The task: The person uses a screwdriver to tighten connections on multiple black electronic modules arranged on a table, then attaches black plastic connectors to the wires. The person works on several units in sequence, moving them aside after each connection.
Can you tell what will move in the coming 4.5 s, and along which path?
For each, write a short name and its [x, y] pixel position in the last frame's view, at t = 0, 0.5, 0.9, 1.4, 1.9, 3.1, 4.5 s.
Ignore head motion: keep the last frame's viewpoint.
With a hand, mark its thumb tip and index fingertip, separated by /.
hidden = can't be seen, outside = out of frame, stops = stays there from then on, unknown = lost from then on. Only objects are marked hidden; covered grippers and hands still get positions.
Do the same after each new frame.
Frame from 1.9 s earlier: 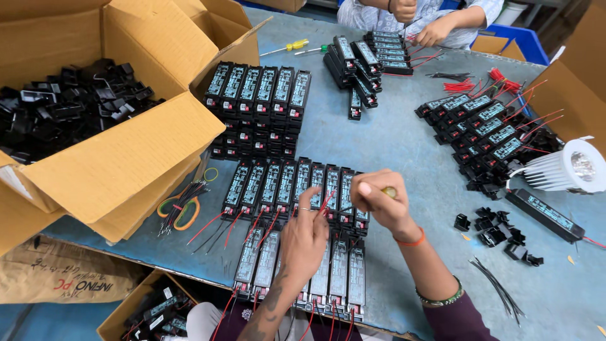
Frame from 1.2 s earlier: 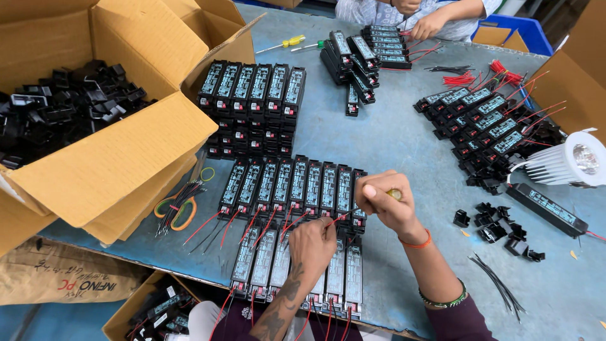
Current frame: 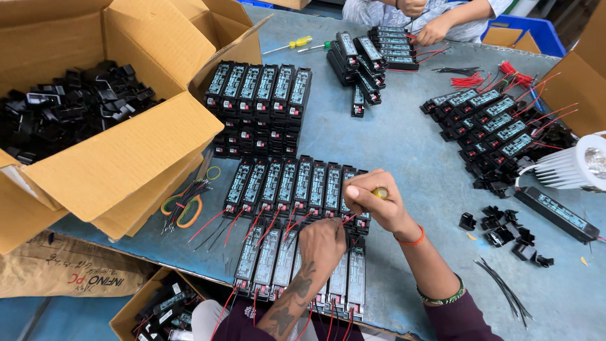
yellow-handled screwdriver: [378, 194] [381, 194] [386, 191] [416, 202] [411, 204] [416, 205] [595, 274]
short red wire: [347, 220] [344, 223] [330, 229] stops
left hand: [339, 226]/[338, 230] [340, 225]/[340, 224] [311, 211]/[311, 200] [356, 223]/[352, 227] [358, 229]/[355, 235] [361, 234]/[357, 230] [220, 255]/[225, 243]
right hand: [352, 188]/[364, 210] [355, 186]/[366, 209] [364, 183]/[369, 207] [398, 193]/[405, 217] [392, 197]/[395, 219] [398, 198]/[401, 219] [414, 262]/[422, 249]

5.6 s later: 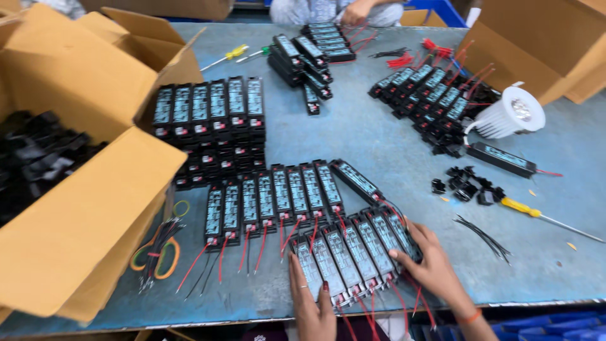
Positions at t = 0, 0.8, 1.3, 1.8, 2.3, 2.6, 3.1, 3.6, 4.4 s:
black electronic module: [309, 272] [335, 261] [335, 257] [342, 272] [344, 277] [343, 273] stops
black electronic module: [328, 268] [357, 255] [356, 253] [356, 261] [364, 252] stops
black electronic module: [345, 261] [371, 245] [370, 244] [367, 247] [370, 237] stops
black electronic module: [360, 254] [382, 234] [381, 234] [375, 233] [378, 223] stops
black electronic module: [375, 247] [394, 223] [391, 223] [383, 221] [386, 209] stops
black electronic module: [389, 241] [404, 213] [397, 213] [388, 207] [387, 196] stops
black electronic module: [402, 236] [412, 204] [406, 204] [394, 196] [392, 184] stops
black electronic module: [357, 181] [357, 170] [363, 162] stops
black plastic connector cap: hidden hidden hidden hidden hidden [437, 182] [437, 182] [439, 180] [463, 243]
small bunch of black wires: [484, 237] [484, 237] [484, 237] [484, 237] [492, 230] [497, 226] [499, 221] [518, 239] [518, 239]
left hand: [322, 288]/[291, 256] [358, 313]/[371, 276] [371, 311]/[382, 273] [378, 313]/[385, 271] [386, 296]/[379, 262] [385, 294]/[379, 261] [385, 291]/[377, 257] [387, 290]/[383, 256] [378, 292]/[377, 271]
right hand: [392, 253]/[406, 221] [388, 239]/[417, 195] [394, 236]/[403, 190] [382, 230]/[384, 183] [440, 180]/[433, 177] [486, 208]/[492, 203] [503, 226]/[503, 226] [445, 190]/[437, 174] [470, 253]/[478, 240]

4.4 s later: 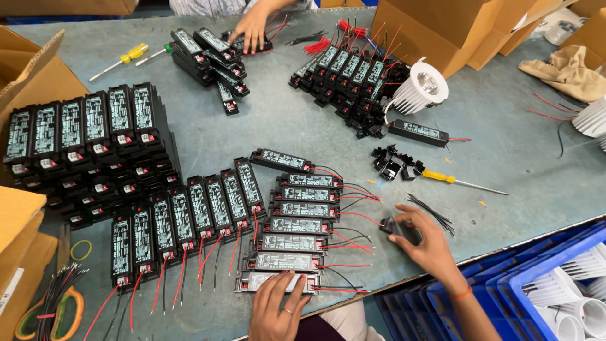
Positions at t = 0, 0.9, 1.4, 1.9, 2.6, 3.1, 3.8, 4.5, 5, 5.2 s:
black electronic module: [276, 282] [277, 289] [279, 288] [281, 289] [280, 290] [281, 290] [275, 297] [278, 290] [278, 285] [248, 291]
black plastic connector cap: [389, 225] [383, 241] [384, 243] [337, 293] [324, 285] [325, 286] [313, 289] [310, 278] [303, 272] [280, 279]
left hand: [307, 298]/[301, 278] [309, 301]/[300, 275] [312, 300]/[302, 275] [311, 301]/[304, 275] [308, 302]/[303, 276] [308, 306]/[305, 277] [304, 309]/[296, 275] [316, 286]/[310, 265] [306, 278]/[299, 260] [286, 290]/[281, 271]
right hand: [391, 238]/[396, 224] [385, 256]/[372, 230] [383, 256]/[378, 234] [332, 310]/[327, 281] [320, 300]/[314, 278] [319, 303]/[313, 279] [326, 286]/[319, 280] [323, 268]/[319, 262] [319, 269]/[307, 252] [365, 219]/[361, 211]

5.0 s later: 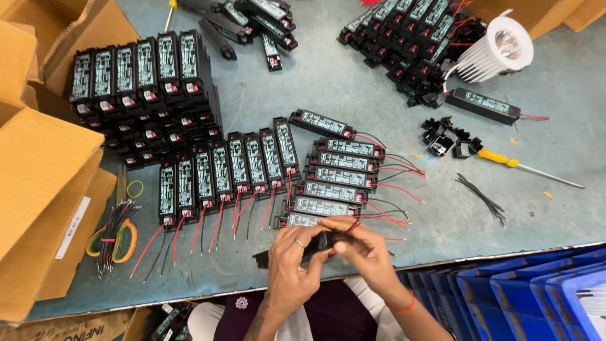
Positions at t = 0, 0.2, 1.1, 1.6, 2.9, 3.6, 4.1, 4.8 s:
black electronic module: [298, 251] [268, 252] [243, 258] stops
black electronic module: [308, 222] [308, 222] [308, 222] [309, 228] [310, 238] [311, 238] [312, 239] [301, 245]
black plastic connector cap: [325, 242] [302, 244] hidden hidden hidden hidden hidden hidden
black plastic connector cap: hidden hidden [435, 159] [420, 194] [347, 245] [341, 241] [354, 238] [332, 247]
left hand: [327, 249]/[322, 231] [305, 257]/[302, 238] [305, 255]/[306, 240] [320, 249]/[325, 223] [327, 252]/[324, 227] [328, 252]/[326, 227] [331, 254]/[332, 224] [334, 264]/[329, 232]
right hand: [341, 242]/[331, 223] [398, 197]/[395, 189] [431, 165]/[432, 159] [429, 200]/[431, 181] [348, 262]/[345, 232] [344, 256]/[338, 230] [347, 253]/[343, 233] [356, 249]/[352, 239]

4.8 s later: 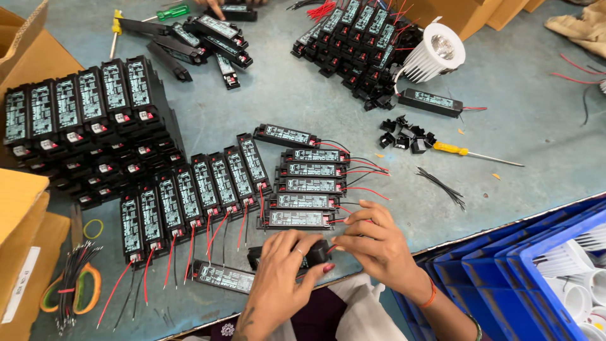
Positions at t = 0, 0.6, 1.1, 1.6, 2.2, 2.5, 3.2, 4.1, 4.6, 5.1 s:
black plastic connector cap: [319, 252] [317, 250] [321, 247] [322, 256] [318, 264] stops
black plastic connector cap: hidden hidden hidden [387, 142] [384, 145] [383, 161] [384, 181] [401, 197] [336, 231] [332, 228]
left hand: [323, 268]/[314, 238] [328, 263]/[323, 240] [330, 253]/[325, 239] [330, 260]/[326, 248] [316, 241]/[316, 219] [315, 236]/[318, 212] [317, 238]/[316, 216] stops
right hand: [342, 250]/[337, 241] [341, 250]/[329, 243] [346, 247]/[334, 240] [405, 171]/[397, 162] [377, 151]/[382, 135] [392, 164]/[397, 157] [382, 185]/[378, 174] [392, 216]/[392, 189] [336, 244]/[334, 219] [332, 241]/[327, 220]

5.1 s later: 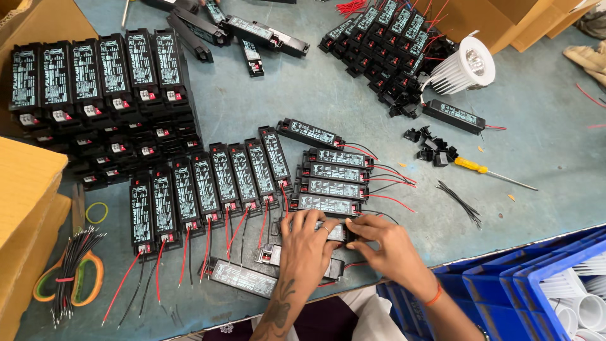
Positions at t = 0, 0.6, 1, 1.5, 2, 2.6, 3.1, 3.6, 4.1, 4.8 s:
black plastic connector cap: [351, 232] [349, 231] [351, 231] [345, 241] [347, 243] [343, 239] [340, 245] stops
black plastic connector cap: hidden hidden hidden hidden [443, 156] [429, 155] [407, 179] [387, 199] [390, 202] [414, 224]
black plastic connector cap: hidden hidden [426, 135] [426, 135] [426, 135] [426, 135] [416, 149] [411, 188] [407, 186] [403, 183]
left hand: [338, 243]/[336, 221] [335, 241]/[334, 215] [336, 241]/[336, 217] [351, 257]/[347, 231] [358, 257]/[353, 238] [355, 249]/[347, 230] [310, 221]/[315, 216] [331, 223]/[339, 206] [332, 222]/[339, 203] [337, 220]/[345, 199]
right hand: [350, 246]/[347, 223] [347, 244]/[345, 222] [362, 242]/[370, 218] [378, 248]/[366, 236] [377, 251]/[366, 239] [424, 156]/[423, 148] [407, 150]/[406, 140] [414, 180]/[411, 173] [384, 214]/[389, 196] [417, 211]/[415, 209]

